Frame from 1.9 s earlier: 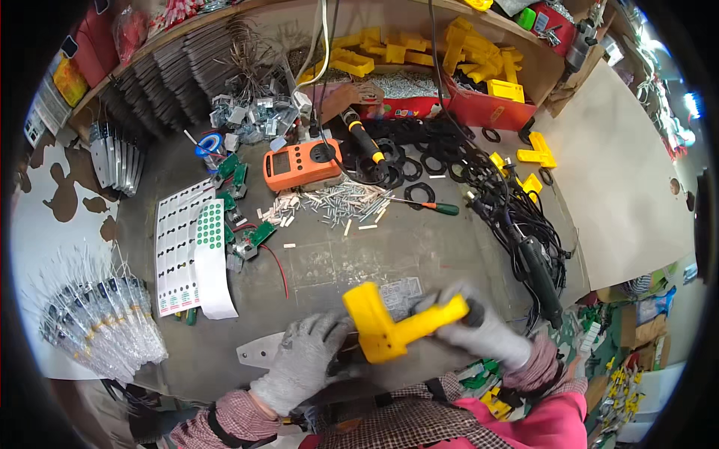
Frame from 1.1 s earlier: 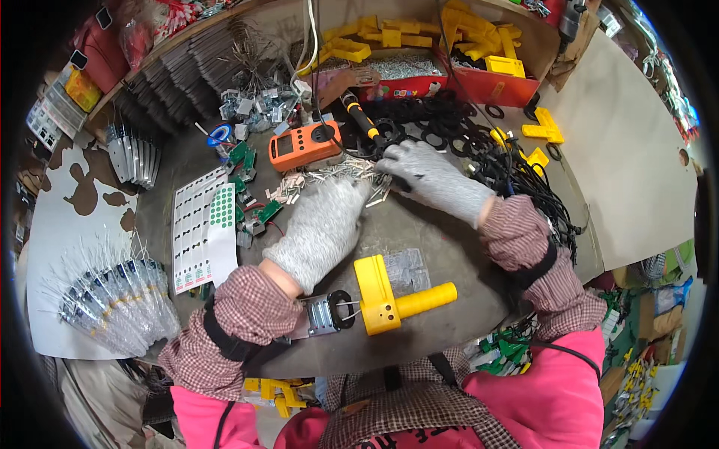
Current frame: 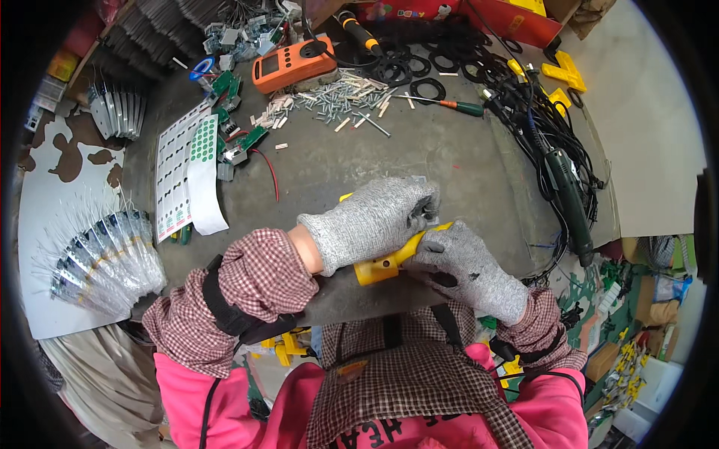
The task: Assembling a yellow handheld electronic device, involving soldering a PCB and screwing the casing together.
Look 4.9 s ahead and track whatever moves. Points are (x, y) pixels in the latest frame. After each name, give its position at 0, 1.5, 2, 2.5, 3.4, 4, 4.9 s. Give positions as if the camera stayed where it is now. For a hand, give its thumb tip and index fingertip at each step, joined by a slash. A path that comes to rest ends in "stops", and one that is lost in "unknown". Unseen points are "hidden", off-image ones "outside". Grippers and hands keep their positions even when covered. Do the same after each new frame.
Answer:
yellow plastic casing half: (393, 258) (357, 229) (366, 231) (364, 232) (361, 230) (355, 224) (361, 226)
dark green electric screwdriver: (567, 200) (567, 200) (578, 170) (493, 187) (467, 190) (486, 217) (489, 220)
left hand: (426, 223)/(428, 206) (344, 277)/(331, 228) (342, 281)/(329, 232) (342, 283)/(328, 233) (347, 283)/(332, 236) (308, 279)/(333, 262) (315, 289)/(330, 268)
right hand: (421, 274)/(411, 264) (387, 257)/(382, 220) (585, 182)/(599, 169) (548, 176)/(530, 142) (533, 172)/(523, 155) (548, 205)/(538, 173) (550, 208)/(531, 198)

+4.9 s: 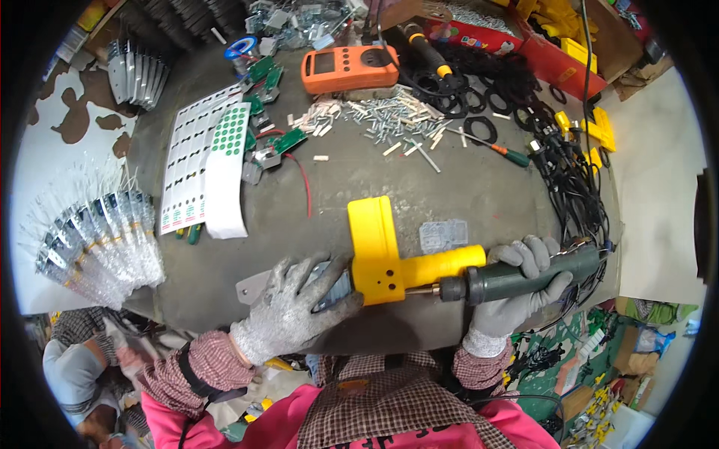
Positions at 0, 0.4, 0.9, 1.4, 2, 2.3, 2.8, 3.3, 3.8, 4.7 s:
yellow plastic casing half: (391, 262) (395, 262) (350, 251) (395, 291) (395, 291) (395, 291) (401, 279) (398, 288) (383, 291) (386, 299)
metal blade heating element: (281, 286) (279, 287) (254, 286) (292, 299) (292, 299) (292, 299) (295, 293) (291, 294) (276, 296) (282, 294)
dark green electric screwdriver: (519, 278) (517, 279) (577, 201) (568, 217) (558, 233) stops
green circuit board with heat sink: hidden hidden hidden hidden (414, 297) (431, 298) (439, 318) (484, 312) (462, 313) (462, 313)
left hand: (329, 316)/(350, 298) (331, 319)/(361, 298) (272, 288)/(281, 224) (227, 45)/(228, 51) (375, 287)/(384, 247) (404, 297)/(412, 256) (392, 319)/(401, 290) (391, 307)/(402, 266) (349, 298)/(343, 248) (353, 321)/(343, 248)
right hand: (575, 276)/(558, 262) (571, 275)/(557, 263) (573, 237)/(586, 193) (514, 215)/(510, 181) (431, 272)/(424, 234) (433, 281)/(430, 267) (426, 302)/(421, 287) (469, 268)/(467, 257) (419, 283)/(409, 264) (383, 290)/(377, 268)

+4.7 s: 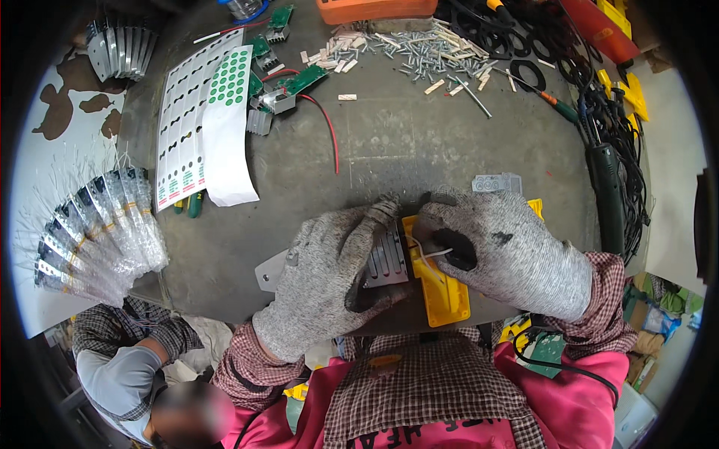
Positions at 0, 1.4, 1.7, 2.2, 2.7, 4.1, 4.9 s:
yellow plastic casing half: (436, 267) (447, 257) (450, 267) (451, 259) (446, 259) (454, 250) (451, 248)
metal blade heating element: (309, 265) (320, 266) (324, 264) stops
black and yellow soldering iron: outside outside outside outside outside (610, 163) (567, 166)
green circuit board with heat sink: (525, 286) (525, 286) (476, 245) (468, 233) (469, 247) stops
left hand: (395, 293)/(384, 206) (434, 254)/(455, 188) (436, 255)/(455, 195) (431, 267)/(447, 238) (436, 260)/(451, 229) (438, 280)/(448, 251) (434, 279)/(449, 250)
right hand: (433, 257)/(426, 229) (502, 243)/(499, 198) (482, 227)/(478, 209) (488, 274)/(471, 257) (472, 265)/(482, 237) (626, 136)/(601, 132) (580, 139)/(558, 139)

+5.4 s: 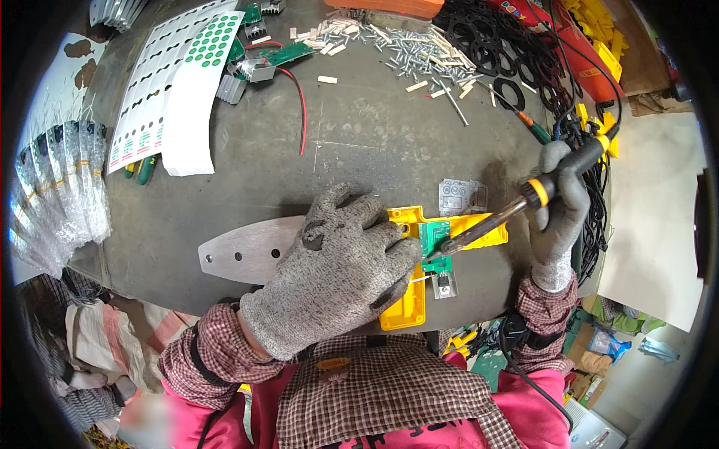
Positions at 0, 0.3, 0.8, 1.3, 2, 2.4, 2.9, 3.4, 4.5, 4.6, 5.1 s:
black and yellow soldering iron: (550, 183) (557, 192) (562, 196) (565, 204) (570, 208) (572, 206) (584, 208) (500, 203) (478, 205) stops
left hand: (394, 280)/(411, 251) (394, 280)/(409, 249) (393, 282)/(410, 250) (395, 282)/(409, 253) (395, 282)/(409, 253) (394, 283)/(406, 257) (395, 281)/(412, 252) (398, 279)/(410, 251) (393, 298)/(415, 282) (392, 290)/(413, 273) (393, 291)/(411, 259)
right hand: (566, 165)/(544, 161) (575, 177)/(551, 171) (571, 188)/(556, 169) (580, 191)/(562, 175) (587, 198)/(570, 183) (590, 205)/(570, 183) (605, 202)/(585, 183) (467, 237)/(478, 198) (445, 243)/(457, 197) (446, 244)/(457, 197) (440, 248)/(454, 197)

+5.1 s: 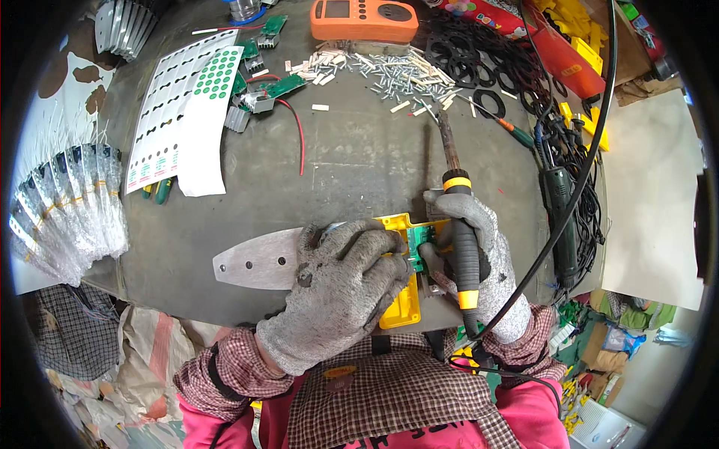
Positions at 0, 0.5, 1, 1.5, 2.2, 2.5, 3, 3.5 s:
black and yellow soldering iron: (461, 211) (519, 206) (524, 188) (526, 195) (530, 200) (576, 190) (496, 63) (492, 80)
left hand: (389, 293)/(403, 263) (390, 284)/(395, 266) (388, 290)/(396, 269) (391, 288)/(392, 264) (391, 289)/(394, 264) (396, 289)/(397, 265) (388, 284)/(393, 273) (385, 285)/(391, 271)
right hand: (430, 252)/(436, 204) (501, 229)/(508, 189) (539, 164)/(510, 169) (538, 183)/(513, 178) (548, 199)/(526, 183) (605, 185)/(569, 171) (493, 81)/(495, 53) (496, 104)/(483, 67)

